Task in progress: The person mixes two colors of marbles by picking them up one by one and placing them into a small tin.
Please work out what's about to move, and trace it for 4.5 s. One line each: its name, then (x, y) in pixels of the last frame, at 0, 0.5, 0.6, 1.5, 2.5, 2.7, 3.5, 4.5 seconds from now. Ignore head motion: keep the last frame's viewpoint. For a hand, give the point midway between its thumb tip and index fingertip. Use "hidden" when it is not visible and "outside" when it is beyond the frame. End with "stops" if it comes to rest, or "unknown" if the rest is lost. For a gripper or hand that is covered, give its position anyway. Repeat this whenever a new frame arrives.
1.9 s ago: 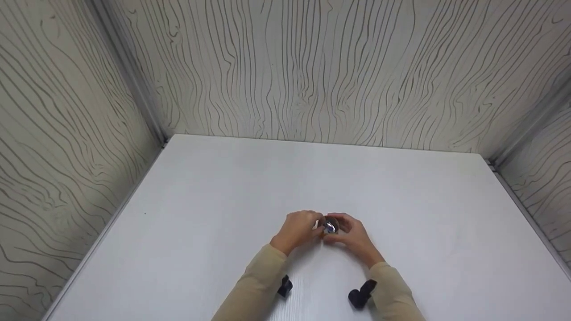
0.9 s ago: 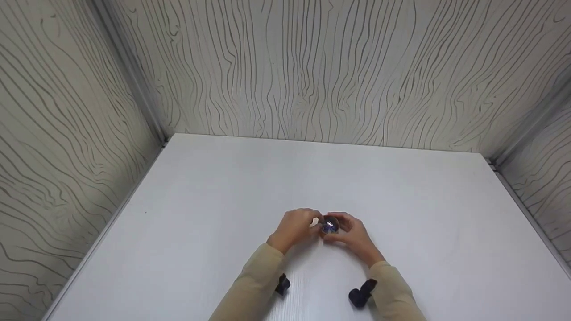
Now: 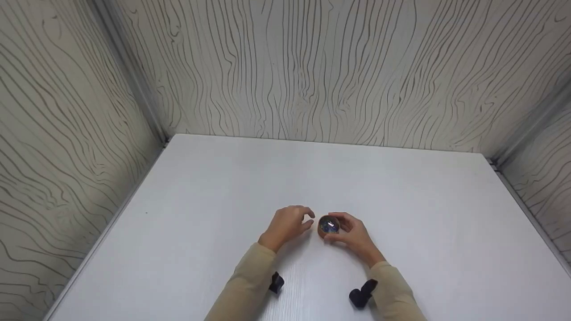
left hand: (319, 227) (314, 227) (313, 227) (303, 225) (296, 222) stops

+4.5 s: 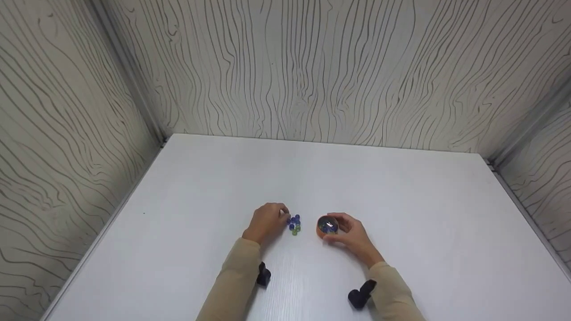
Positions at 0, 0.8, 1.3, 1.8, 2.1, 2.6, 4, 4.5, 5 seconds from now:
blue glass marble: (288, 219) (289, 218) (294, 216) (300, 216) (302, 217) (305, 218) (317, 221) stops
left hand: (295, 222) (296, 222) (301, 224) (307, 223) (309, 223) (312, 224) (324, 227) stops

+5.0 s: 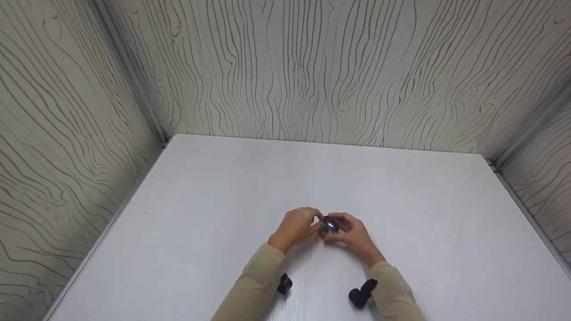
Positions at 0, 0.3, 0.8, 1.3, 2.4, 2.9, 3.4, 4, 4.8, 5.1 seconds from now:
left hand: (328, 228) (329, 229) (330, 231) (327, 228) (318, 221) (311, 220) (306, 221) (302, 223) (298, 227) (297, 228)

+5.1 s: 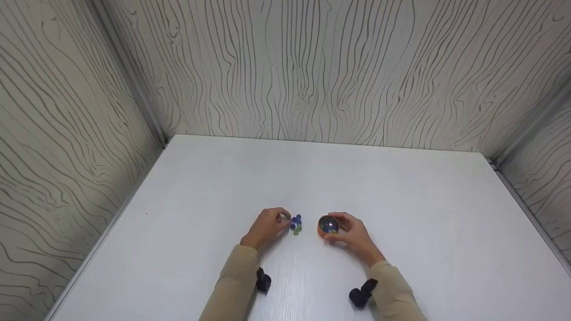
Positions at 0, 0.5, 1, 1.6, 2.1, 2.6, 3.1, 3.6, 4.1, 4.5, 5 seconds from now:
pale blue glass marble: (289, 221) (289, 222) (289, 222) (289, 221) (292, 218) (297, 216) (302, 217) (308, 218) (312, 219) (315, 219) (320, 223)
left hand: (297, 228) (297, 228) (297, 228) (295, 227) (300, 225) (305, 224) (310, 225) (316, 227) (321, 227) (323, 227) (327, 229)

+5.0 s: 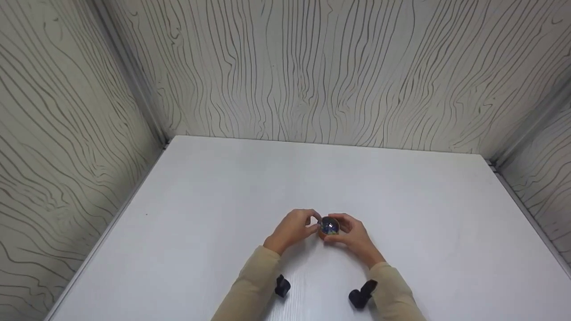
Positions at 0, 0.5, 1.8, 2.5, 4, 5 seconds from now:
left hand: (327, 230) (329, 233) (327, 231) (319, 224) (305, 227) (300, 236)

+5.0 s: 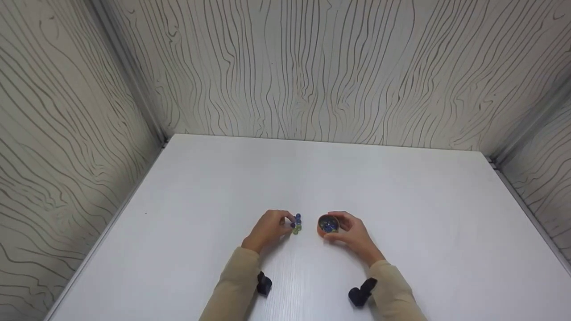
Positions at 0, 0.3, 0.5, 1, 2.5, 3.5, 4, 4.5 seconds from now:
dark blue glass marble: (293, 226) (292, 226) (292, 225) (292, 224) (299, 222) (305, 220) (308, 219) (316, 220)
left hand: (299, 234) (299, 234) (299, 234) (298, 233) (306, 230) (312, 230) (317, 228) (323, 228)

